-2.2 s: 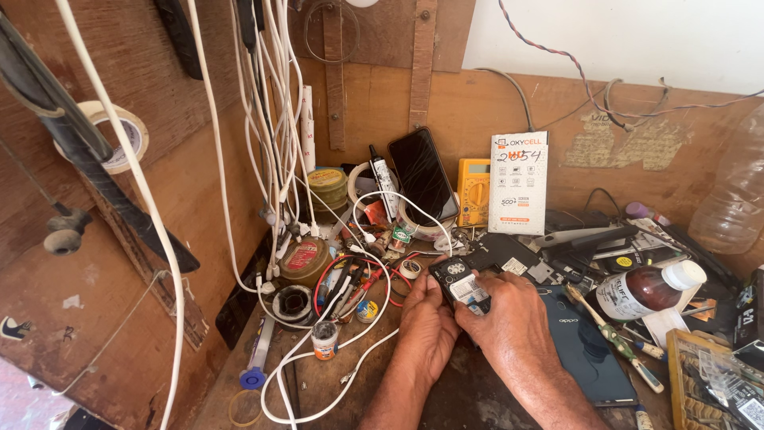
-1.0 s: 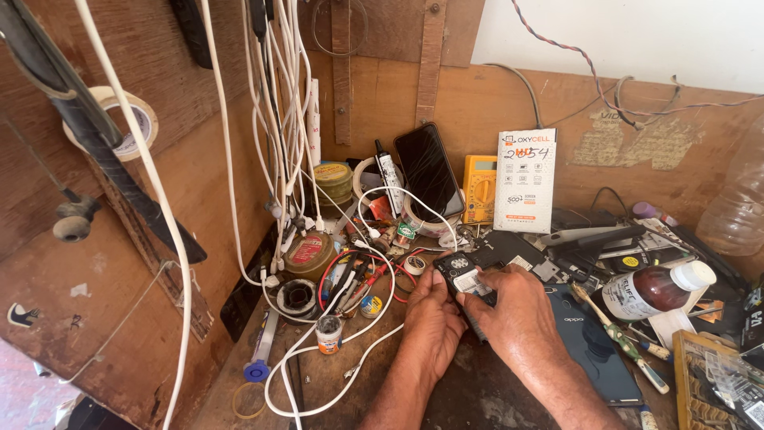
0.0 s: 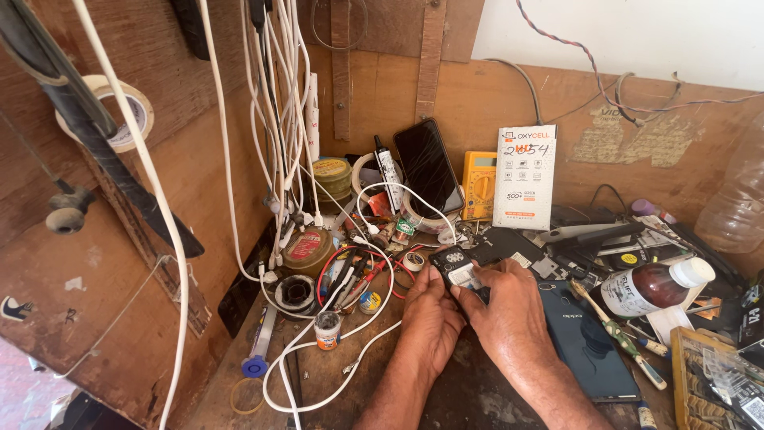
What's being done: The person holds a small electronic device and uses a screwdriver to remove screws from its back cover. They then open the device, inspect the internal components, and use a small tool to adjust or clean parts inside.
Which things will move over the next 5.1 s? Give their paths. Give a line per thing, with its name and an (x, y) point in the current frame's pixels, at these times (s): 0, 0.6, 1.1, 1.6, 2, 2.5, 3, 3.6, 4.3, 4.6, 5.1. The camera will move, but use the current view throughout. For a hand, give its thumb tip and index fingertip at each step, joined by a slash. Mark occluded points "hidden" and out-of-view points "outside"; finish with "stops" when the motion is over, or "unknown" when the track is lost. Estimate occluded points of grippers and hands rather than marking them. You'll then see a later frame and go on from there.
small black phone with exposed circuit board: (463, 279) (460, 278) (467, 288) (466, 292) (467, 292) (465, 293) (464, 293) (469, 291) stops
left hand: (435, 268)/(450, 252) (429, 268)/(445, 252) (431, 266)/(450, 253) (476, 287)/(458, 259) (486, 297)/(464, 263) (485, 300)/(471, 268) (484, 303)/(473, 270) (479, 291)/(481, 277) (481, 297)/(483, 279) (481, 292)/(478, 273) (470, 286)/(471, 270)
right hand: (461, 294)/(477, 272) (456, 291)/(470, 270) (485, 276)/(492, 268) (503, 305)/(496, 315) (498, 308)/(496, 318) (497, 309)/(498, 320) (497, 311)/(500, 321) (494, 312)/(499, 322) (489, 329)/(498, 329) (514, 323)/(506, 331) (486, 335)/(488, 300)

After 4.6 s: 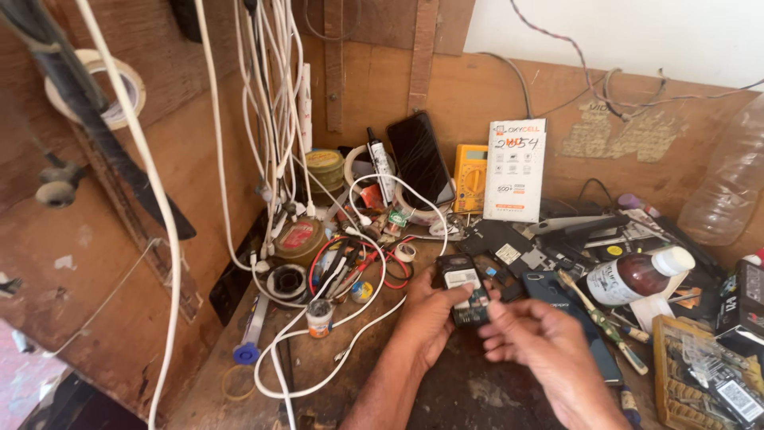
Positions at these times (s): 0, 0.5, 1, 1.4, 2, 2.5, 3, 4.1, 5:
small black phone with exposed circuit board: (463, 290) (460, 287) (460, 288) (464, 304) (475, 322) (477, 316) (491, 345) (493, 351) (484, 326)
left hand: (471, 284)/(468, 265) (460, 278)/(462, 262) (465, 283)/(460, 262) (465, 299)/(470, 284) (477, 321)/(483, 302) (452, 303)/(455, 292) (465, 314)/(470, 310) (463, 316)/(470, 317) (447, 297)/(455, 299)
right hand: (502, 314)/(495, 321) (475, 324)/(477, 290) (482, 316)/(477, 303) (524, 289)/(515, 275) (493, 288)/(490, 294) (509, 318)/(523, 305) (472, 304)/(469, 306) (474, 305)/(474, 304) (490, 312)/(480, 314)

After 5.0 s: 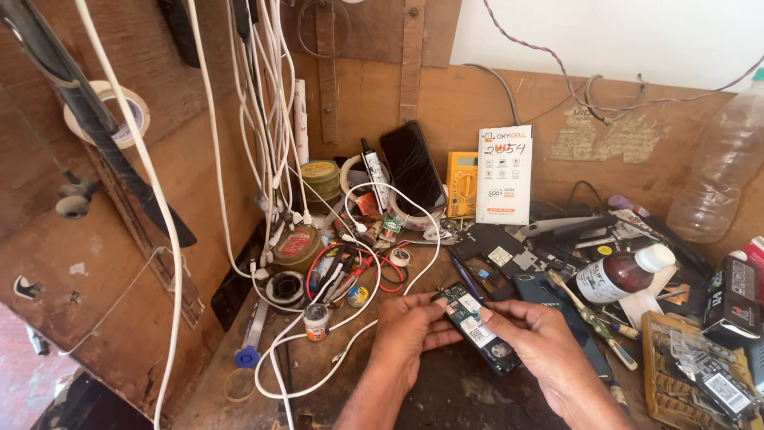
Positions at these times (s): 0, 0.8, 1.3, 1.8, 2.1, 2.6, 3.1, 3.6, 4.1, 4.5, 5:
small black phone with exposed circuit board: (480, 327) (475, 324) (473, 324) (473, 328) (473, 328) (495, 311) (501, 320) (496, 321) (470, 295) (463, 308) (465, 310)
left hand: (442, 299)/(451, 302) (441, 292)/(447, 298) (441, 295)/(449, 295) (446, 286)/(446, 290) (448, 286)/(449, 290) (491, 313)/(496, 295) (485, 324)/(493, 304) (481, 324)/(488, 307) (438, 284)/(433, 276) (435, 296)/(431, 285) (466, 311)/(463, 298)
right hand: (484, 314)/(476, 315) (480, 304)/(476, 312) (481, 314)/(479, 305) (481, 321)/(477, 303) (481, 321)/(476, 306) (510, 319)/(504, 299) (507, 319)/(498, 295) (506, 318)/(496, 296) (497, 308)/(493, 285) (490, 307)/(487, 298) (482, 281)/(488, 270)

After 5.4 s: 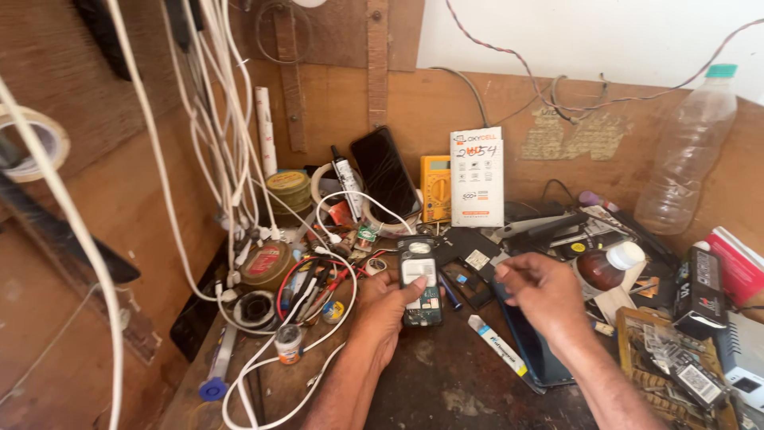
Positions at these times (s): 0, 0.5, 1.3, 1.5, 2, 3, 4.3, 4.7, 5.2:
small black phone with exposed circuit board: (419, 282) (419, 295) (425, 297) (424, 299) (427, 295) (435, 304) (442, 318) (447, 314) (436, 301)
black phone back housing: (467, 283) (466, 280) (460, 256) (441, 276) (426, 290) (432, 302) (437, 317) (442, 313) (433, 300)
left hand: (424, 280)/(420, 273) (384, 266)/(416, 266) (395, 271)/(416, 266) (381, 263)/(413, 267) (377, 261)/(414, 268) (418, 272)/(430, 269) (426, 276)/(428, 273) (440, 288)/(440, 279) (420, 279)/(422, 273)
right hand: (500, 271)/(501, 269) (472, 315)/(485, 286) (467, 289)/(484, 272) (442, 305)/(466, 292) (422, 323)/(452, 301) (446, 263)/(446, 267) (435, 271)/(442, 271) (449, 271)/(453, 273) (448, 273)/(446, 278)

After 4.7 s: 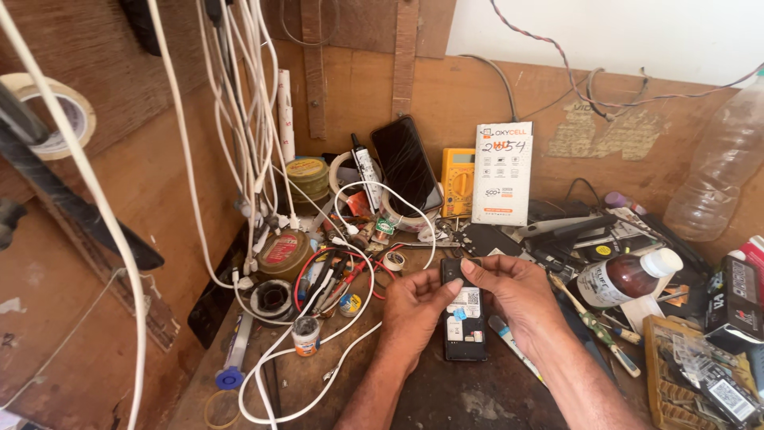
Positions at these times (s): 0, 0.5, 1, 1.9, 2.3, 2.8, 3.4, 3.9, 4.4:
small black phone with exposed circuit board: (463, 311) (453, 297) (453, 266) (460, 276) (459, 274) (480, 278) (479, 287) (423, 253) (422, 296)
black phone back housing: (463, 311) (453, 297) (453, 266) (460, 276) (459, 274) (480, 278) (479, 287) (423, 253) (422, 296)
left hand: (458, 284)/(457, 275) (437, 274)/(438, 268) (460, 295)/(452, 275) (459, 307)/(440, 272) (459, 309)/(459, 276) (460, 296)/(458, 278) (457, 300)/(460, 284) (411, 267)/(415, 239) (417, 278)/(427, 276)
right hand: (468, 267)/(471, 269) (466, 270)/(463, 274) (475, 292)/(471, 293) (475, 289)/(475, 297) (489, 274)/(479, 290) (500, 260)/(497, 267) (502, 270)/(502, 258) (541, 281)/(536, 276) (467, 294)/(480, 294)

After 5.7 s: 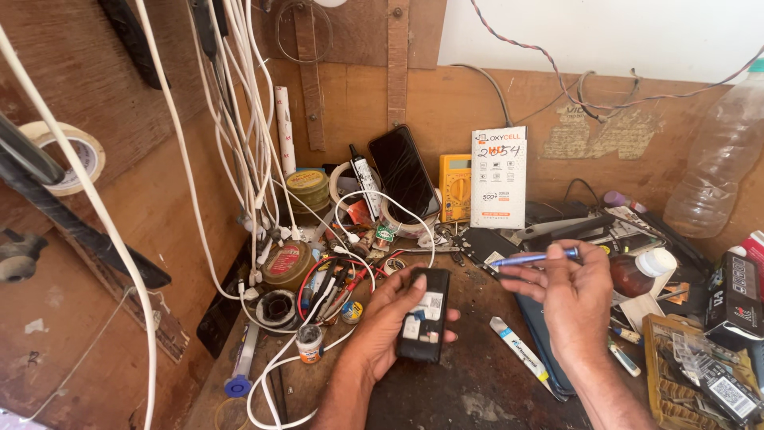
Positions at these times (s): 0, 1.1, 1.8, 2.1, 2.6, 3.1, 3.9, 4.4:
small black phone with exposed circuit board: (424, 315) (436, 335) stops
black phone back housing: (424, 315) (436, 335) stops
small blue screwdriver: (532, 257) (457, 266) (456, 268) (452, 271) (442, 261) stops
left hand: (421, 280)/(427, 272) (443, 296)/(450, 289) (443, 296)/(452, 288) (443, 296)/(451, 288) (440, 293)/(448, 285) (438, 293)/(444, 289) (441, 296)/(447, 288) (444, 298)/(450, 293)
right hand: (555, 246)/(553, 244) (465, 268)/(468, 244) (455, 265)/(464, 256) (450, 269)/(463, 260) (438, 268)/(451, 249) (437, 264)/(452, 250) (438, 265)/(444, 243) (436, 262)/(452, 249)

